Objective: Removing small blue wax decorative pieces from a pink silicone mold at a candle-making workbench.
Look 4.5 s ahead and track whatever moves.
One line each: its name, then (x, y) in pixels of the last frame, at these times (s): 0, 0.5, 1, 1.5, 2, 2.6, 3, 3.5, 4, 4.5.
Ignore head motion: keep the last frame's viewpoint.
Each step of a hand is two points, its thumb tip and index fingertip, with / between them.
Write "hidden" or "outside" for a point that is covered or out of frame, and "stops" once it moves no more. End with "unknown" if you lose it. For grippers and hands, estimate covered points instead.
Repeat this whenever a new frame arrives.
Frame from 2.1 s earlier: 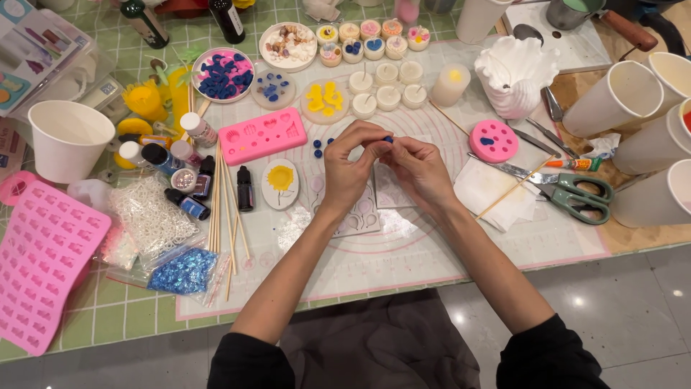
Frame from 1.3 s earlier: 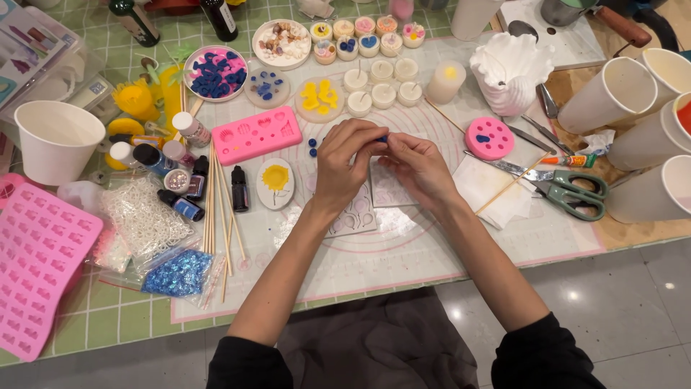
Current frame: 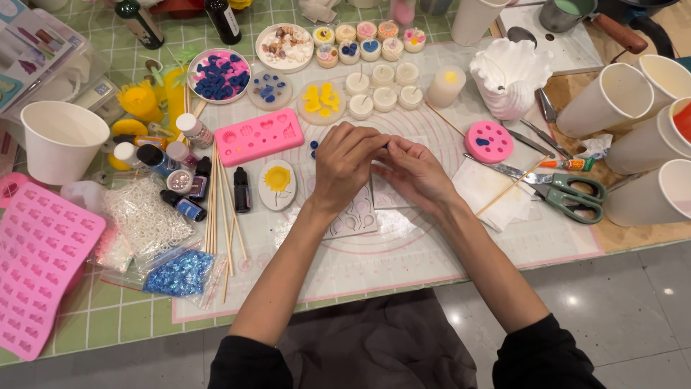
small blue wax berry: (385, 145) (385, 142) (388, 142) (390, 142) (392, 142) (390, 141) (389, 141) (386, 144) (362, 134) (304, 147)
left hand: (375, 148)/(384, 139) (383, 146)/(382, 133) (378, 144)/(384, 135) (384, 146)/(386, 134) (385, 147)/(387, 135) (388, 150)/(390, 137) (385, 149)/(389, 135) (385, 150)/(389, 137) (364, 146)/(368, 136) (296, 151)/(304, 140)
right hand: (394, 144)/(375, 143) (396, 142)/(381, 138) (398, 143)/(385, 139) (403, 143)/(388, 142) (407, 134)/(386, 143) (399, 143)/(386, 145) (409, 133)/(386, 141) (399, 143)/(384, 146) (395, 142)/(378, 136) (485, 146)/(506, 125)

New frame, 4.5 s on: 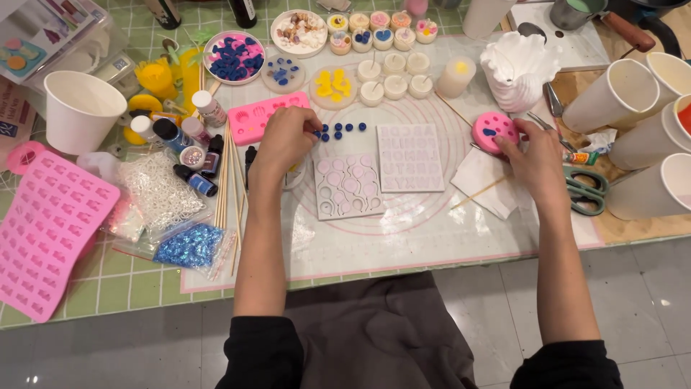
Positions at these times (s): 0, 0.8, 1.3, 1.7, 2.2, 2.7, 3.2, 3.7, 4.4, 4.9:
small blue wax berry: (489, 132) (420, 123) (401, 124) (402, 125) (404, 126) (349, 93) (290, 57) (174, 49) (195, 47) (188, 54)
round pink silicone mold: (496, 132) (434, 124) (422, 129) (421, 131) (418, 138) (413, 130) (335, 87) (242, 83) (245, 80) (238, 79)
left hand: (309, 137)/(318, 127) (394, 132)/(409, 121) (404, 130)/(400, 112) (399, 129)/(402, 116) (406, 133)/(403, 113) (395, 119)/(399, 108) (301, 65)/(294, 48) (189, 60)/(180, 43) (209, 62)/(199, 43) (201, 67)/(192, 51)
right hand: (496, 142)/(518, 122) (433, 133)/(433, 112) (414, 137)/(423, 117) (412, 139)/(419, 113) (419, 127)/(421, 102) (415, 116)/(424, 102) (342, 73)/(345, 53) (239, 71)/(234, 67) (244, 63)/(237, 45) (238, 67)/(230, 48)

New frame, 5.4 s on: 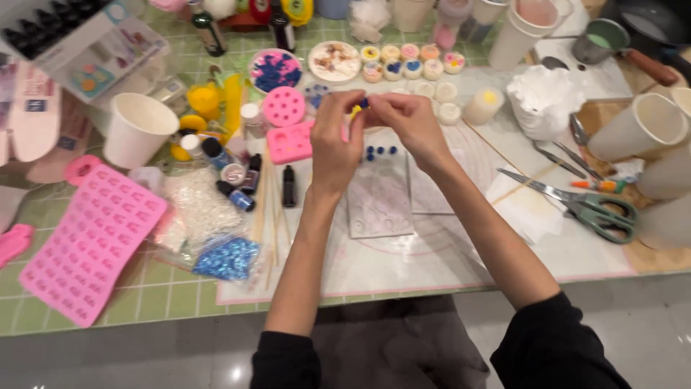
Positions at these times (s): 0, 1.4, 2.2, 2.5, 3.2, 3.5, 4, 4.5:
small blue wax berry: (364, 103) (438, 148) (437, 150) (430, 152) (419, 136) (431, 141) (427, 140) (408, 131)
left hand: (359, 113)/(359, 94) (436, 152)/(440, 143) (428, 152)/(432, 145) (421, 150)/(429, 146) (414, 134)/(422, 128) (426, 146)/(431, 132) (410, 140)/(414, 130) (396, 137)/(400, 128)
right hand: (375, 100)/(362, 105) (444, 155)/(437, 146) (442, 156)/(444, 141) (439, 156)/(442, 148) outside outside (438, 152)/(436, 130) (411, 139)/(410, 123)

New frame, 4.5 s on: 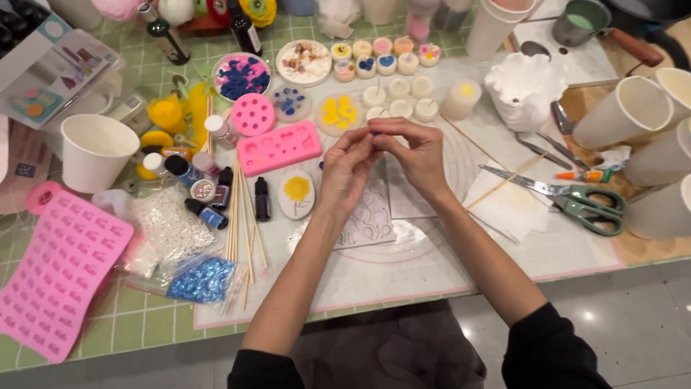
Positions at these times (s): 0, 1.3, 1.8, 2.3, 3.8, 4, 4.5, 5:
right hand: (377, 140)/(375, 124) (390, 138)/(384, 131) (383, 138)/(379, 123) (377, 146)/(381, 130) (379, 146)/(379, 132) (377, 148)/(377, 132) (387, 136)/(376, 129) (388, 137)/(372, 139)

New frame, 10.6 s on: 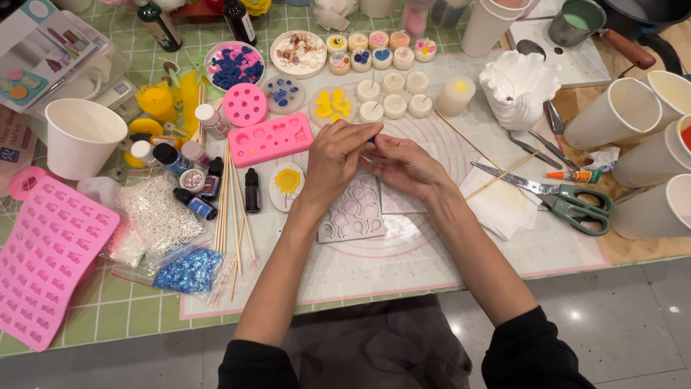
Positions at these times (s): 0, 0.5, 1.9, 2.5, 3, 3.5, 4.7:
pale alphabet silicone mold: (398, 197) (398, 197) (411, 188) (451, 163) (461, 157) (466, 148) (475, 147)
green-handled scissors: (555, 196) (555, 196) (555, 196) (555, 196) (559, 189) (550, 160) (579, 182)
wooden skewer: (497, 179) (497, 179) (497, 179) (497, 179) (497, 179) (522, 171) (548, 172)
white paper tissue: (500, 203) (500, 203) (500, 203) (500, 203) (500, 203) (518, 184) (530, 189)
left hand: (363, 143)/(379, 125) (369, 146)/(373, 133) (348, 161)/(348, 130) (392, 243)/(401, 174) (436, 194)/(436, 139) (445, 180)/(444, 129) (379, 126)/(369, 85)
right hand: (381, 140)/(369, 138) (380, 140)/(365, 138) (431, 232)/(404, 146) (462, 206)/(450, 116) (529, 199)/(528, 158) (545, 172)/(542, 161) (430, 145)/(421, 138)

